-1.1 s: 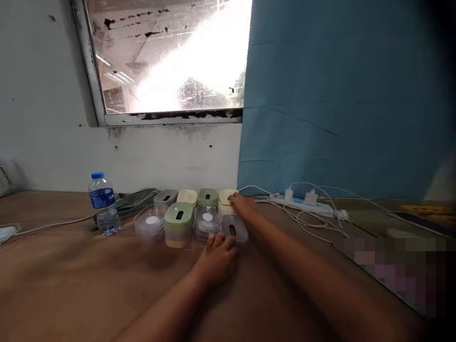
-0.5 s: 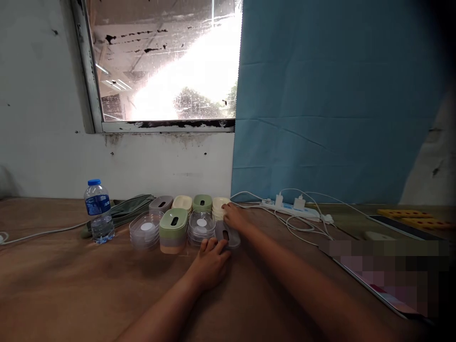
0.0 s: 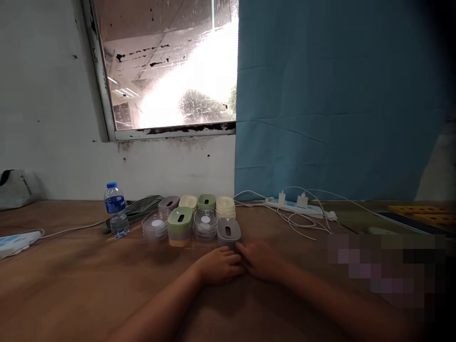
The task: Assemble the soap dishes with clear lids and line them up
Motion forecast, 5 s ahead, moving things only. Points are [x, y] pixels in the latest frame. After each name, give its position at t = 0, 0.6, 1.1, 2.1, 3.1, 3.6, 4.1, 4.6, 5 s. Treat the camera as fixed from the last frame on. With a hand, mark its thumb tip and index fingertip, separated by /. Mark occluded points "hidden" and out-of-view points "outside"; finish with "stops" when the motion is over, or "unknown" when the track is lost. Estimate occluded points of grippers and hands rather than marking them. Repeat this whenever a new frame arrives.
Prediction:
cream soap dish base: [225, 202] [225, 202] [225, 202] [225, 202] [225, 203] [245, 210] [280, 275] [271, 283] [272, 296]
gray slotted soap dish insert: [229, 231] [229, 231] [229, 231] [229, 231] [229, 231] [229, 231] [230, 230] [261, 246] [265, 274]
left hand: [239, 275]/[239, 273] [233, 270]/[238, 268] [219, 247]/[224, 246] [223, 253]/[228, 246] [222, 249]/[221, 249] [223, 253]/[229, 243] [241, 246]/[238, 238] [248, 270]/[256, 258] [252, 296]/[263, 286]
right hand: [243, 257]/[241, 253] [257, 259]/[265, 276] [261, 255]/[275, 269] [270, 242]/[275, 264] [224, 206]/[224, 202] [255, 224]/[253, 221] [316, 303]/[304, 281] [289, 271]/[288, 223] [293, 317]/[262, 257]

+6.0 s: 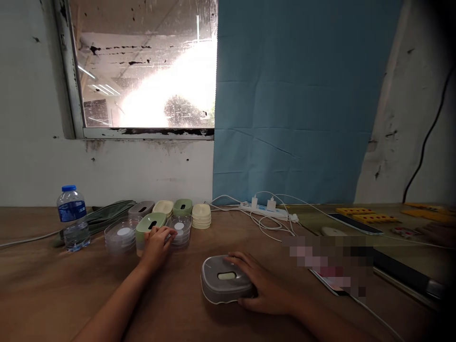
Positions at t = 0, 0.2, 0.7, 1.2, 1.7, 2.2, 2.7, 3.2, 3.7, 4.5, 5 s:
gray slotted soap dish insert: [226, 277] [226, 277] [227, 278] [227, 277] [227, 277] [227, 278] [228, 276] [239, 232] [241, 215] [244, 216] [244, 216]
clear lid with sticker: [179, 225] [179, 226] [181, 230] [213, 233] [228, 256] [227, 268] [229, 267] [240, 227] [241, 211] stops
cream soap dish base: [201, 209] [201, 209] [201, 209] [201, 209] [201, 209] [201, 209] [201, 209] [201, 209] [201, 209] [200, 210] [216, 224]
left hand: [175, 234]/[177, 234] [175, 235]/[177, 235] [172, 237]/[175, 238] [196, 237]/[191, 240] [213, 263]/[204, 257] [216, 269]/[205, 259] [212, 264]/[211, 255] [198, 259]/[197, 254] [192, 255]/[194, 250] [168, 243]/[182, 237] [168, 243]/[182, 236]
right hand: [245, 306]/[226, 261] [245, 305]/[226, 259] [244, 303]/[227, 255] [246, 263]/[244, 230] [244, 281]/[234, 246] [246, 297]/[230, 256] [249, 300]/[235, 259] [240, 242]/[247, 226] [241, 222]/[243, 211] [207, 221]/[203, 215] [225, 232]/[227, 228]

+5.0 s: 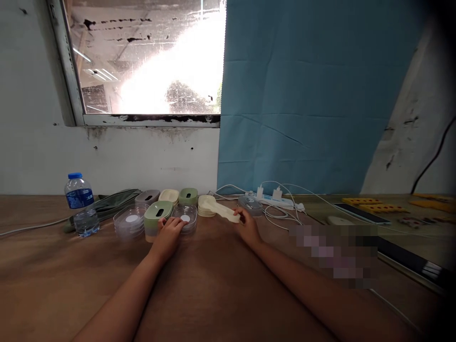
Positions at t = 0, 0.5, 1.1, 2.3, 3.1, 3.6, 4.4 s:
cream soap dish base: [224, 212] [238, 261] [238, 272] [238, 272] [238, 272] [238, 287] [235, 279]
green slotted soap dish insert: [158, 213] [158, 213] [158, 213] [163, 210] [229, 242] [237, 266] [232, 260]
clear lid with sticker: [185, 218] [186, 218] [191, 204] [240, 227] [245, 228] [248, 229] [245, 229]
left hand: [176, 230]/[189, 223] [179, 227]/[189, 224] [189, 223]/[190, 223] [172, 219]/[169, 205] [219, 265]/[225, 250] [224, 286]/[234, 270] [216, 281]/[226, 269]
right hand: [233, 220]/[234, 216] [254, 253]/[251, 253] [257, 251]/[245, 250] [256, 240]/[251, 240] [252, 272]/[240, 231] [261, 296]/[234, 251] [263, 242]/[254, 235]

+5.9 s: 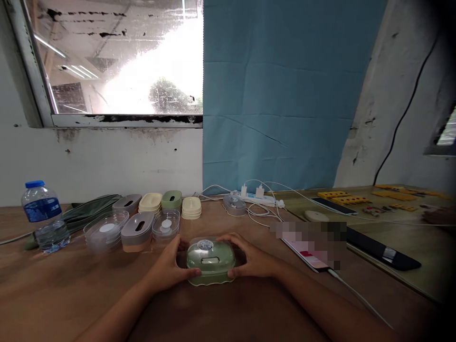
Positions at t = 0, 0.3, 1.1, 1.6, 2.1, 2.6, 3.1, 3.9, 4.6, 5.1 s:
green slotted soap dish insert: [211, 263] [210, 264] [210, 265] [210, 265] [212, 262] [222, 224] [233, 199] stops
clear lid with sticker: [210, 253] [210, 253] [209, 254] [209, 255] [210, 252] [222, 216] [234, 194] stops
cream soap dish base: [191, 203] [191, 203] [191, 203] [191, 203] [191, 203] [191, 203] [191, 203] [191, 203] [196, 199] [204, 255]
left hand: [199, 272]/[191, 249] [196, 285]/[192, 249] [194, 288]/[192, 251] [195, 289]/[192, 248] [194, 279]/[194, 246] [180, 251]/[180, 241] [179, 252]/[179, 242] [180, 253]/[182, 248] [165, 236]/[173, 228] [163, 235]/[171, 233]
right hand: [232, 279]/[219, 241] [235, 285]/[219, 243] [234, 286]/[219, 246] [234, 287]/[220, 249] [231, 288]/[214, 244] [226, 238]/[227, 214] [230, 202]/[241, 192] [183, 224]/[178, 213] [198, 207]/[195, 205] [230, 264]/[226, 262]

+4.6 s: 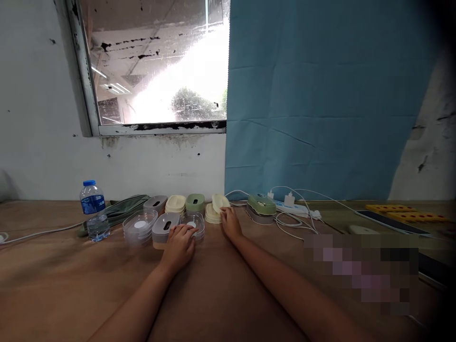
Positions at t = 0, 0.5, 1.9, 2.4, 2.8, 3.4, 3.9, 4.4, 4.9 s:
cream soap dish base: [221, 203] [234, 260] [237, 278] [237, 278] [237, 279] [237, 283] stops
gray slotted soap dish insert: [166, 225] [166, 224] [235, 257] [234, 254] [234, 259] [236, 264] stops
clear lid with sticker: [192, 224] [192, 224] [192, 224] [192, 224] [192, 224] [194, 225] [195, 221] [211, 221] [238, 248]
left hand: [193, 237]/[200, 229] [190, 235]/[197, 235] [220, 277]/[227, 267] [219, 267]/[226, 257] [221, 273]/[228, 263] [192, 234]/[198, 226] [193, 232]/[195, 232] [192, 224]/[192, 222] [214, 243]/[213, 242]
right hand: [222, 211]/[219, 209] [263, 274]/[257, 270] [261, 294]/[246, 243] [252, 281]/[242, 243] [257, 286]/[244, 245] [265, 294]/[245, 257] [265, 295]/[245, 259] [257, 272]/[251, 232] [256, 274]/[247, 241]

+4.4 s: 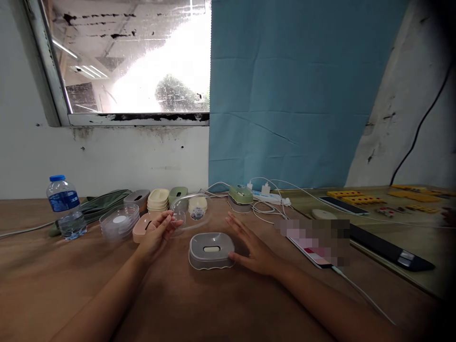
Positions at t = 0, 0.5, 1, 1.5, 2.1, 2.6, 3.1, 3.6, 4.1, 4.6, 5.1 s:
cream soap dish base: [212, 266] [212, 266] [211, 266] [221, 268] hidden hidden hidden hidden hidden hidden hidden
gray slotted soap dish insert: [212, 250] [212, 250] [211, 252] [222, 253] [220, 213] [221, 203] stops
clear lid with sticker: [190, 212] [213, 236] [211, 244] [223, 243] [220, 207] [221, 198] stops
cream soap dish base: [197, 202] [197, 202] [197, 202] [197, 202] [197, 202] [197, 202] [196, 203] [210, 257] [209, 261] [216, 275] [215, 281]
pink slotted soap dish insert: [146, 226] [146, 226] [146, 226] [146, 226] [146, 226] [146, 226] [146, 226] [149, 222] [160, 206] [209, 256] [211, 261]
left hand: [171, 216]/[171, 214] [191, 232]/[191, 232] [192, 237]/[192, 239] [194, 244]/[194, 236] [171, 227]/[173, 224] [166, 226]/[168, 223] [159, 224]/[162, 222] [158, 236]/[156, 234] [167, 221]/[167, 217] [201, 278]/[206, 271] [198, 282]/[204, 276]
right hand: [230, 255]/[226, 220] [228, 257]/[222, 228] [228, 268]/[217, 237] [246, 277]/[227, 242] [220, 221]/[221, 210] [203, 210]/[203, 203] [202, 212]/[201, 208] [234, 254]/[224, 252] [235, 246]/[224, 245] [233, 283]/[216, 236] [234, 283]/[215, 258]

